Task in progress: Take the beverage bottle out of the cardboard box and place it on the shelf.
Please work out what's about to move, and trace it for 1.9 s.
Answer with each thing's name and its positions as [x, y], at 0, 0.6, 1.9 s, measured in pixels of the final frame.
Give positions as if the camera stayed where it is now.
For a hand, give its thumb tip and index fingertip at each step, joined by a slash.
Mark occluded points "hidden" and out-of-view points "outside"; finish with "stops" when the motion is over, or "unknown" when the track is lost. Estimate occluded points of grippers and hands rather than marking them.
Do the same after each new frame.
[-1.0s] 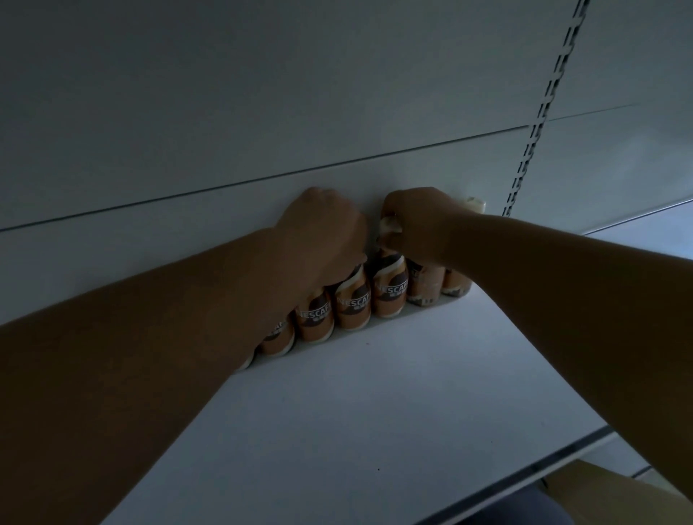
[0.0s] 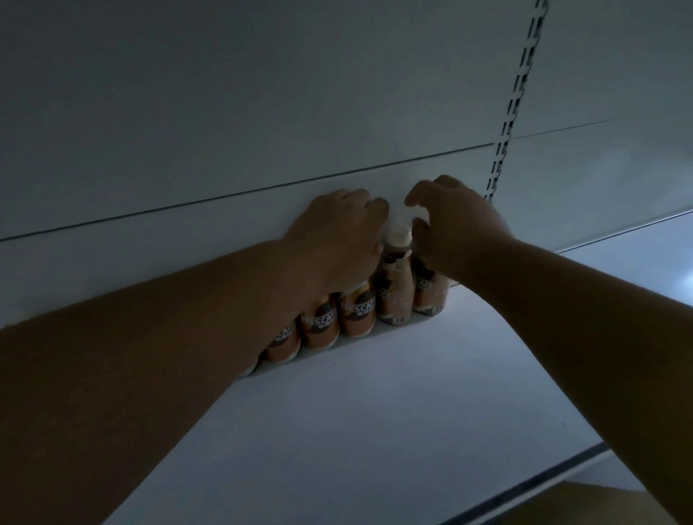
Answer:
left hand: [378, 239]/[379, 212] [419, 242]/[397, 232] [406, 233]/[396, 227]
right hand: [413, 218]/[405, 192] [437, 233]/[433, 209] [426, 233]/[412, 222]

